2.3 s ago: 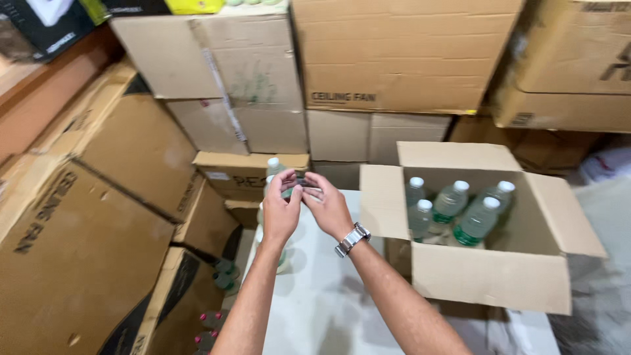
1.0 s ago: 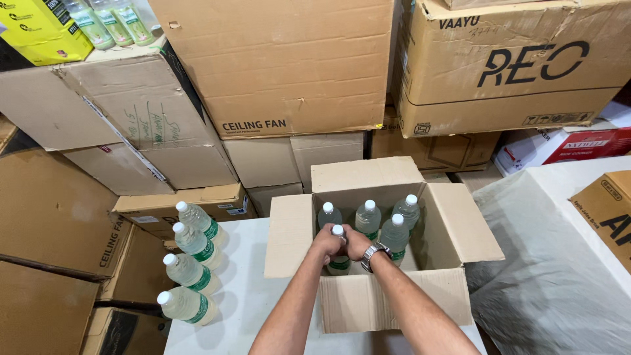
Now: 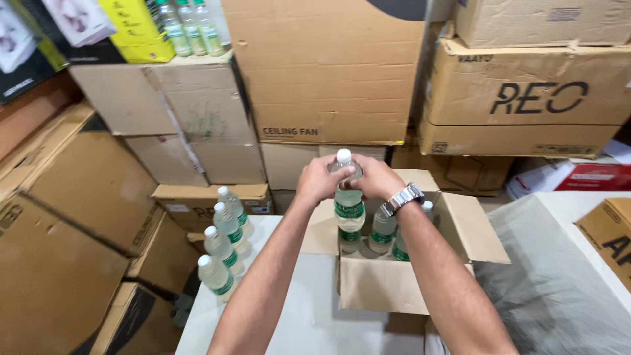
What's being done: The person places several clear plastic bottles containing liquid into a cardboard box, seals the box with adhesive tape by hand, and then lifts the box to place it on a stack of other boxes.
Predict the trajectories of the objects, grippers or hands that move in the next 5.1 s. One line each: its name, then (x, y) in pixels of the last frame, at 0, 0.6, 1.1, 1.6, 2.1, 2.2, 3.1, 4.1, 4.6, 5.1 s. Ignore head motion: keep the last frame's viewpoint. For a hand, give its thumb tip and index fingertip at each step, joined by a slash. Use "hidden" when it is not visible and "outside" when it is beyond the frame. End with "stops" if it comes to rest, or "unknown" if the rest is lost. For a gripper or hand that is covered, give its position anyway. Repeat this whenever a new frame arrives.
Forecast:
clear bottle with green label: (348, 195) (223, 232) (189, 298) (197, 308) (196, 308) (195, 308) (208, 294) stops
clear bottle with green label: (403, 245) (403, 245) (403, 245) (403, 245) (403, 245) (403, 245) (403, 245) (403, 245) (410, 207) (334, 177)
left hand: (354, 169)/(345, 157) (225, 204)/(217, 192) (183, 278)/(177, 265) (196, 294)/(191, 282) (189, 293)/(184, 282) (183, 287)/(177, 280) (389, 204)/(386, 192) (420, 233)/(408, 222) (420, 185)/(408, 178) (336, 153)/(327, 145)
right hand: (346, 184)/(342, 159) (219, 223)/(213, 196) (174, 298)/(174, 269) (186, 309)/(188, 281) (190, 311)/(195, 284) (189, 308)/(196, 281) (393, 199)/(403, 187) (407, 239)/(410, 220) (410, 197)/(409, 173) (330, 168)/(328, 142)

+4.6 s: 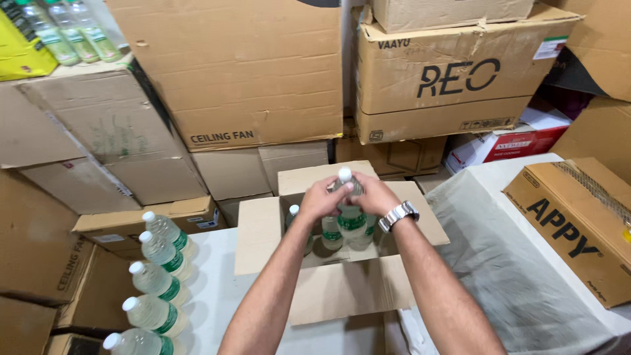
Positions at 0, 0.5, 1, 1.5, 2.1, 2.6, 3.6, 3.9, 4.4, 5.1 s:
clear bottle with green label: (351, 207) (259, 191) (169, 217) (185, 231) (195, 237) stops
left hand: (354, 186)/(344, 178) (252, 168)/(245, 158) (147, 198)/(143, 190) (179, 221)/(171, 217) (182, 224)/(174, 218) (175, 226)/(171, 220) (303, 194)/(301, 182) (357, 196)/(356, 188) (362, 209)/(367, 195) (373, 206)/(367, 194)
right hand: (346, 200)/(344, 174) (251, 185)/(246, 154) (147, 213)/(149, 184) (173, 231)/(170, 210) (186, 233)/(185, 214) (180, 224)/(185, 209) (308, 195)/(307, 176) (359, 196)/(368, 184) (363, 211)/(372, 196) (367, 215)/(373, 194)

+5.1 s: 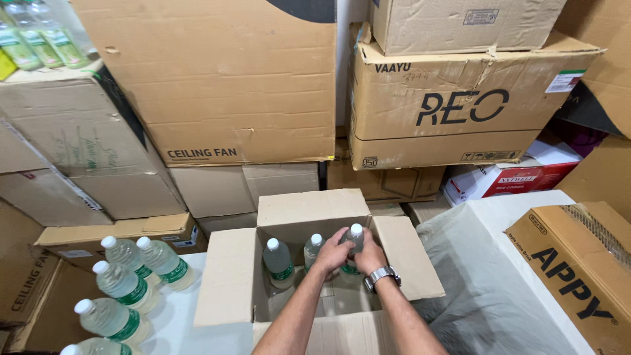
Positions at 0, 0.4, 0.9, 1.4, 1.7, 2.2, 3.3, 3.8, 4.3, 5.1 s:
clear bottle with green label: (353, 248) (346, 244) (284, 244) (180, 256) (145, 268) (141, 289) (151, 294) stops
left hand: (358, 245)/(352, 229) (344, 239)/(339, 219) (266, 243)/(264, 216) (149, 254)/(148, 225) (111, 269)/(110, 242) (101, 289)/(107, 269) (117, 294)/(117, 282) (136, 262)/(131, 245) (285, 233)/(280, 219) (322, 260)/(313, 238)
right hand: (351, 254)/(359, 229) (341, 249)/(351, 215) (264, 251)/(279, 211) (136, 277)/(156, 227) (92, 295)/(112, 241) (94, 309)/(114, 269) (120, 295)/(131, 266) (141, 260)/(142, 239) (285, 234)/(295, 213) (320, 261)/(324, 237)

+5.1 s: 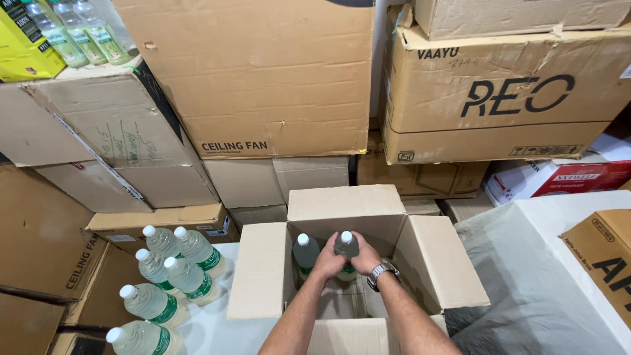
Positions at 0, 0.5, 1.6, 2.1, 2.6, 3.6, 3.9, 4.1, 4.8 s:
clear bottle with green label: (346, 254) (347, 260) (188, 257) (149, 307) (165, 320) (177, 314) stops
left hand: (348, 256)/(339, 233) (354, 250)/(344, 233) (168, 245)/(162, 218) (129, 299)/(125, 281) (149, 317)/(141, 304) (101, 307)/(94, 283) (172, 275)/(165, 250) (243, 257)/(238, 233) (302, 256)/(287, 242)
right hand: (345, 256)/(350, 232) (347, 261)/(351, 234) (162, 275)/(170, 227) (118, 321)/(124, 283) (148, 330)/(147, 299) (129, 293)/(134, 266) (174, 265)/(174, 239) (246, 248)/(248, 225) (307, 258)/(308, 235)

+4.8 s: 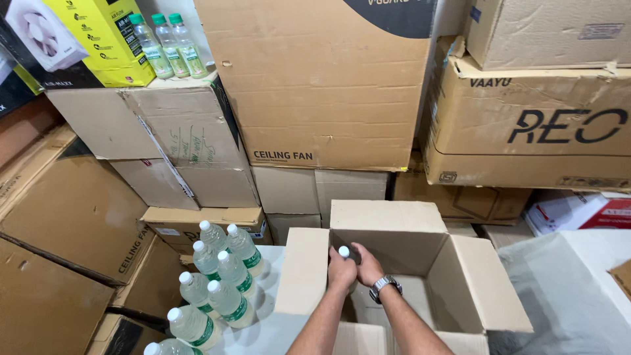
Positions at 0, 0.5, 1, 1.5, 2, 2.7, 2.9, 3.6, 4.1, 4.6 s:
clear bottle with green label: (346, 262) (348, 264) (359, 255) (332, 248) (219, 292) (193, 342) (198, 344) (209, 344) stops
left hand: (346, 260)/(332, 246) (354, 259)/(333, 247) (365, 247)/(350, 232) (331, 233)/(319, 211) (207, 284)/(198, 263) (176, 347)/(163, 331) (180, 352)/(169, 335) outside/(176, 337) (242, 339)/(242, 331) outside
right hand: (349, 263)/(351, 241) (350, 254)/(347, 245) (363, 257)/(360, 233) (330, 239)/(333, 206) (202, 301)/(208, 258) outside/(180, 320) (187, 352)/(189, 321) (200, 353)/(202, 321) (260, 322)/(258, 310) outside

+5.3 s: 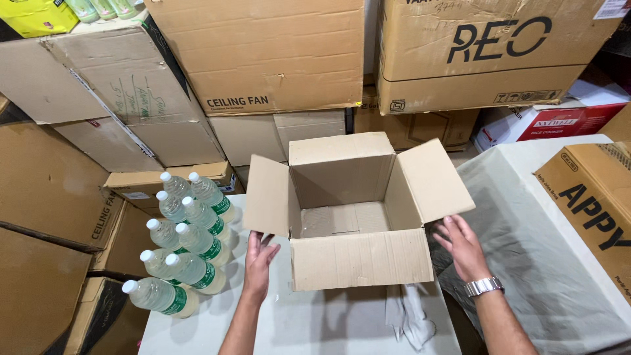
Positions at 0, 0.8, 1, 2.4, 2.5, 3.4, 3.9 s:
plain cardboard box with flaps: (353, 212) (355, 215) (358, 214) (359, 209) (360, 212) (364, 211) (371, 207)
left hand: (274, 245)/(263, 222) (290, 271)/(308, 235) (295, 272)/(303, 243) (277, 133)/(292, 147) (289, 152)/(306, 158) (282, 203)/(282, 210) (279, 200)/(283, 204)
right hand: (447, 220)/(446, 214) (432, 249)/(407, 222) (432, 255)/(413, 225) (434, 132)/(413, 138) (427, 136)/(403, 146) (280, 189)/(278, 186) (286, 197)/(286, 198)

